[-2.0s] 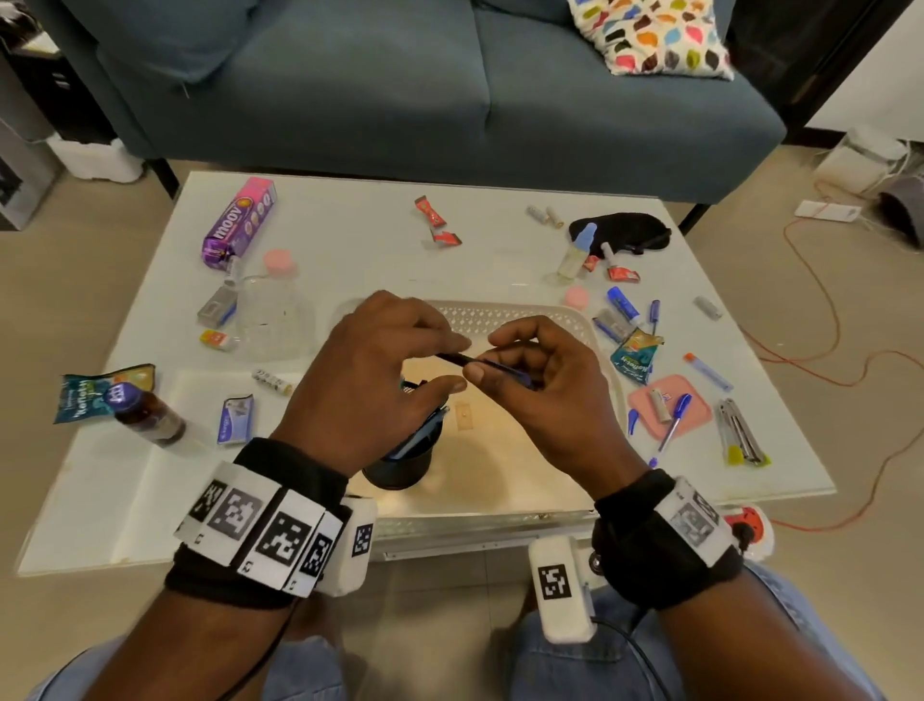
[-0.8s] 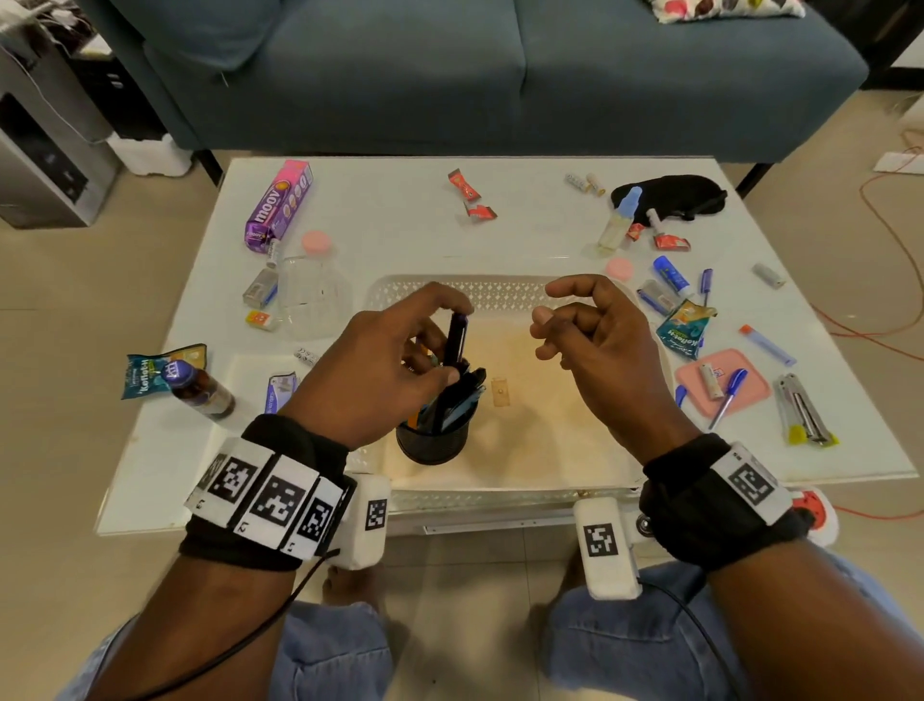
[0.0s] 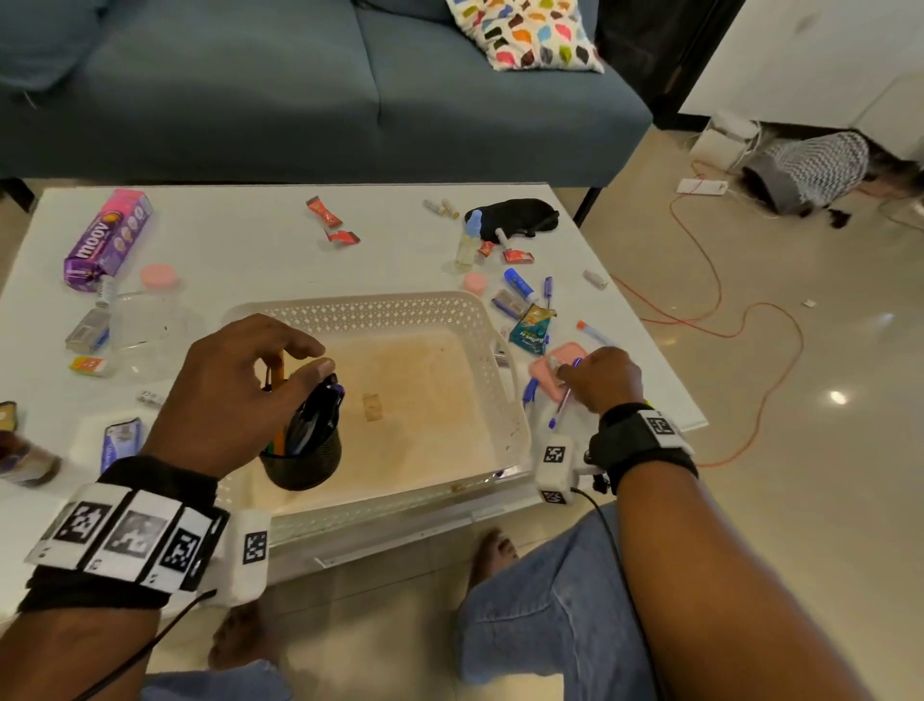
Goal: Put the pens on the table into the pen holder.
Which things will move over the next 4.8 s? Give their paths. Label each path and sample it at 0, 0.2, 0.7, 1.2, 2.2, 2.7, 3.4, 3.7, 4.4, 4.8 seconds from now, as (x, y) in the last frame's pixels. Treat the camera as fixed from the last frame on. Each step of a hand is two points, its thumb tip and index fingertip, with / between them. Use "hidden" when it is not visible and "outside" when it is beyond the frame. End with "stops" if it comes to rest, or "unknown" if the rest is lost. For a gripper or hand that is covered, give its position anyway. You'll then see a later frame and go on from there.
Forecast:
blue-capped ballpoint pen: (564, 396) (564, 393) (522, 331) (306, 345) (263, 403) hidden hidden hidden hidden hidden
blue-capped ballpoint pen: (528, 396) (528, 396) (528, 396) (528, 396) (528, 396) (513, 365) (484, 305) (312, 378) (240, 400) (249, 361)
left hand: (325, 366)/(320, 362) (320, 367)/(315, 368) (312, 353)/(308, 345) (309, 311)/(316, 293) (288, 376)/(286, 368) (296, 356)/(282, 344) (278, 337)/(266, 325) (273, 309)/(274, 298) (285, 350)/(285, 322) (267, 311)/(257, 286)
right hand: (553, 372)/(580, 378) (546, 388)/(575, 395) (513, 331)/(536, 324) (333, 362)/(339, 342) (536, 313)/(537, 317) (517, 395)/(539, 396) (481, 266)/(509, 243) (324, 346)/(353, 315) (391, 294)/(406, 267) (447, 280)/(458, 263)

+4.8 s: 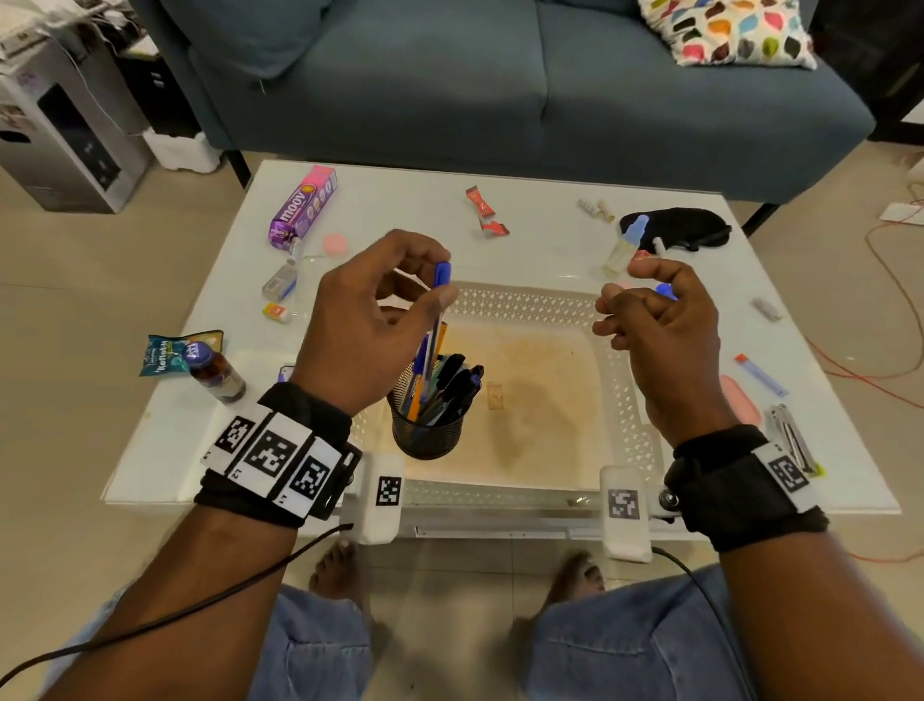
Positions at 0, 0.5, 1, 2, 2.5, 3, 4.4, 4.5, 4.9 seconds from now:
blue-capped ballpoint pen: (432, 335) (435, 367) hidden hidden hidden hidden hidden hidden hidden
blue-capped ballpoint pen: (708, 316) (708, 316) (708, 316) (726, 248) (477, 314) (440, 306) hidden hidden hidden
black mesh pen holder: (426, 425) (426, 425) (426, 425) (426, 425) (426, 425) (426, 425) (426, 425) (423, 420) (475, 368)
left hand: (448, 291)/(443, 266) (461, 345)/(453, 342) (477, 337)/(462, 321) (466, 324)/(453, 317) (445, 278)/(449, 273) (445, 299)/(443, 277) (372, 348)/(372, 324) (360, 350)/(356, 320) (355, 359)/(356, 330)
right hand: (619, 286)/(632, 270) (622, 306)/(626, 304) (728, 320)/(733, 328) (729, 227)/(721, 245) (477, 305)/(473, 304) (475, 313)/(475, 299) (467, 430)/(451, 356) (439, 451)/(437, 360) (469, 380)/(492, 325)

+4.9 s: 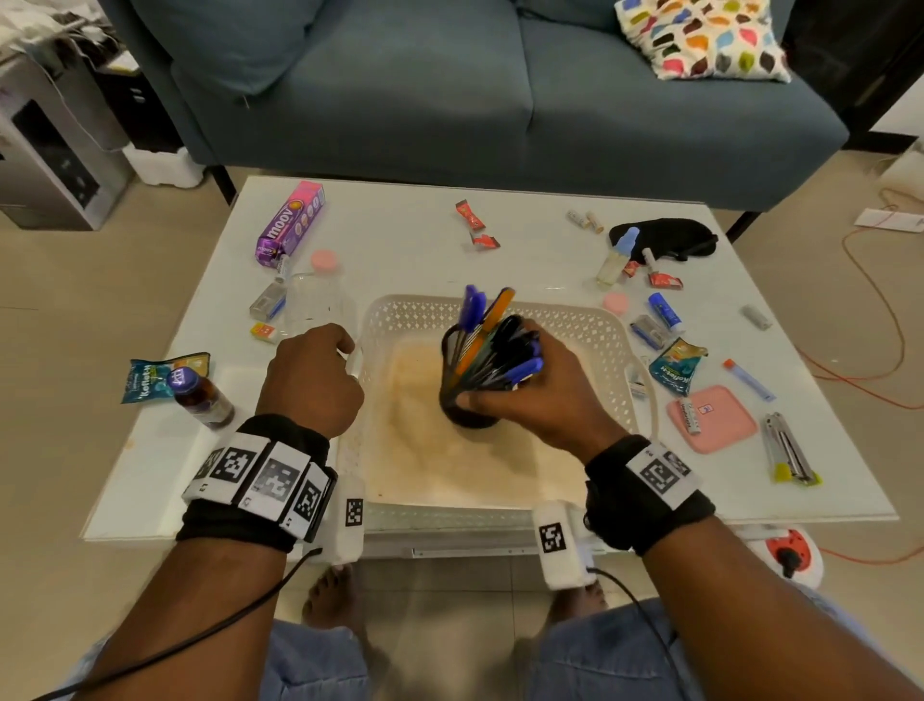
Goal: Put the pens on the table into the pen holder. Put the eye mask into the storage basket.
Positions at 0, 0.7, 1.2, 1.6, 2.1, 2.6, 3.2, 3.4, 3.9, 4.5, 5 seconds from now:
black mesh pen holder: (472, 387) (565, 352) stops
black eye mask: (666, 237) (666, 237) (666, 237) (666, 237) (675, 245) (655, 261) (694, 159) (672, 181) (454, 343) (464, 345) (488, 406)
left hand: (349, 380)/(349, 351) (359, 380)/(363, 332) (521, 497)/(503, 493) (521, 500)/(512, 503) (523, 497)/(512, 491) (523, 499)/(510, 488) (517, 502)/(507, 477) (530, 443)/(517, 431) (460, 301)/(485, 318) (419, 309)/(430, 313) (448, 406)/(441, 388)
right hand: (467, 400)/(489, 343) (543, 353)/(590, 309) (674, 273)/(671, 271) (671, 284)/(680, 249) (667, 282)/(659, 251) (679, 264)/(669, 258) (740, 168)/(733, 148) (714, 170)/(716, 137) (480, 382)/(466, 357) (518, 352)/(511, 335) (525, 412)/(520, 399)

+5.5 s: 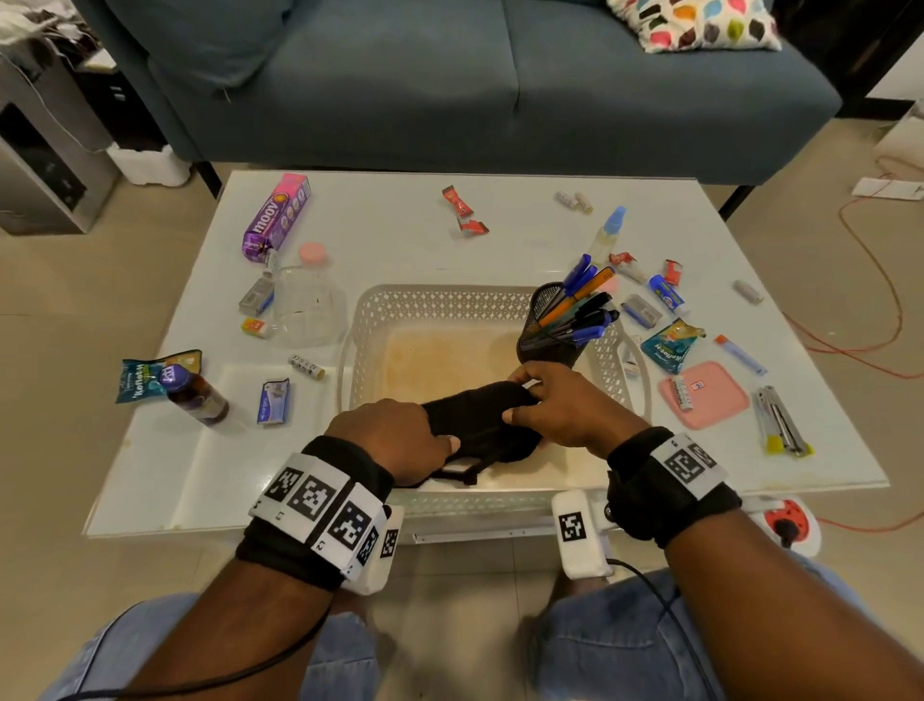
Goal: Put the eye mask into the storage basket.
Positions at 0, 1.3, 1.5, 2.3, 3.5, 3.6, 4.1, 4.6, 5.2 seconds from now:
small clear bottle with light blue cap: (606, 236) (606, 236) (606, 236) (606, 236) (641, 346) (613, 363) (580, 385) (590, 365) (590, 361)
left hand: (455, 439)/(422, 452) (496, 466)/(480, 471) (503, 464)/(484, 472) (522, 493)/(525, 486) (521, 496)/(521, 492) (521, 496)/(521, 492) (519, 495)/(521, 491) (519, 493)/(519, 488) (509, 487)/(505, 482)
right hand: (506, 419)/(507, 395) (508, 463)/(492, 448) (509, 441)/(504, 425) (611, 224)/(629, 196) (638, 340)/(656, 343) (613, 356)/(626, 356) (578, 370)/(591, 370) (590, 351)/(600, 353) (569, 370)/(600, 354)

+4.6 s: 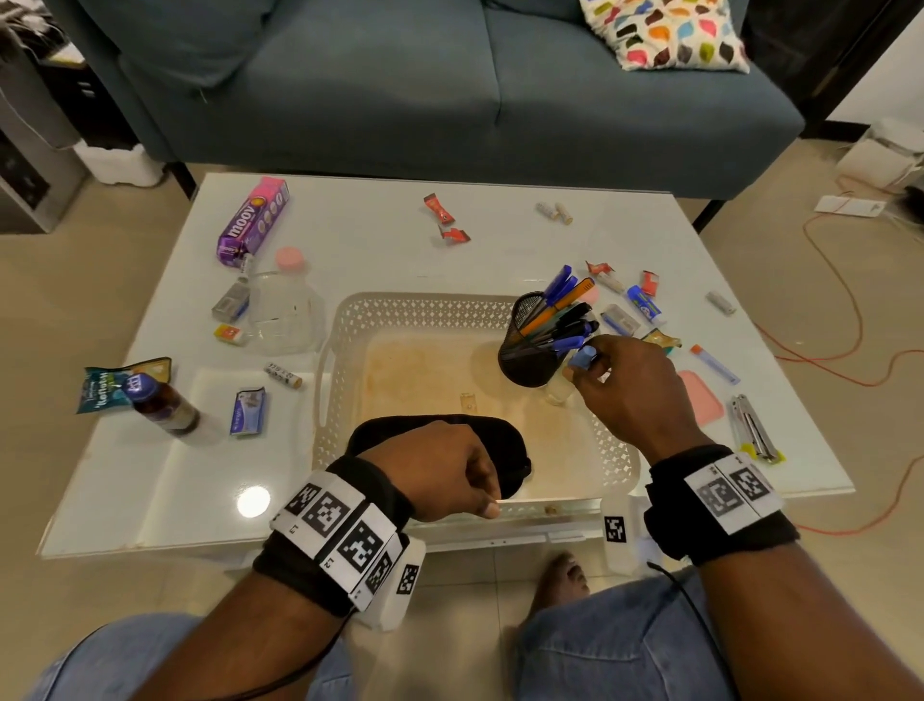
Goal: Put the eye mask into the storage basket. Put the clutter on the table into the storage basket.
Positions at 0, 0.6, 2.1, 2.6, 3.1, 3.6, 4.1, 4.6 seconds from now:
brown bottle with dark blue cap: (162, 405) (162, 405) (492, 388) (537, 403) (594, 409) (585, 405) (592, 398) (592, 398)
left hand: (501, 504)/(500, 498) (490, 497)/(486, 492) (514, 396)/(491, 368) (546, 416)/(522, 395) (513, 507)/(507, 500) (509, 507)/(504, 502) (485, 469)/(478, 465) (241, 239)/(232, 224)
right hand: (571, 360)/(581, 362) (551, 380)/(580, 364) (498, 408)/(507, 372) (531, 423)/(544, 398) (583, 413)/(591, 396) (573, 406)/(582, 388) (470, 419)/(477, 404) (460, 448)/(462, 431)

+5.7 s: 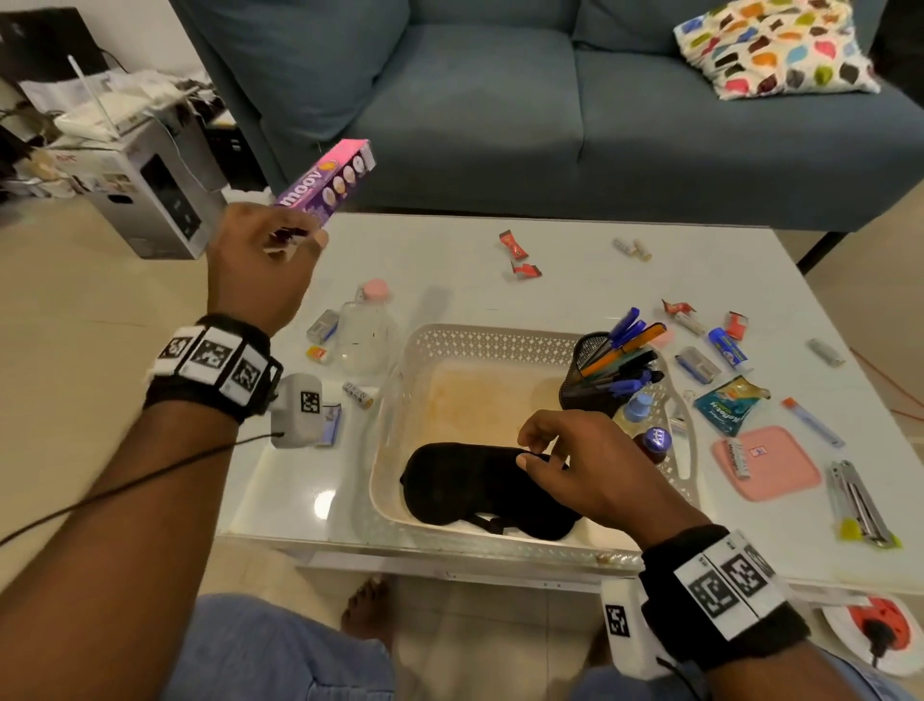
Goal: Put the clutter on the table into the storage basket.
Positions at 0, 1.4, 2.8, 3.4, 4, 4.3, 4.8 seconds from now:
purple and pink Moov box: (318, 189) (469, 368) (483, 371) stops
clear plastic container: (365, 337) (365, 337) (359, 340) (339, 281) (478, 415) stops
left hand: (323, 236)/(310, 223) (383, 413)/(398, 394) (377, 318)/(341, 286) (355, 269)/(303, 233) (465, 450)/(440, 378) (417, 399)/(398, 361) (339, 420)/(309, 402)
right hand: (518, 456)/(521, 447) (484, 396)/(483, 364) (501, 498)/(507, 474) (501, 492)/(508, 465) (493, 458)/(510, 374) (487, 442)/(511, 374) (482, 447)/(509, 379)

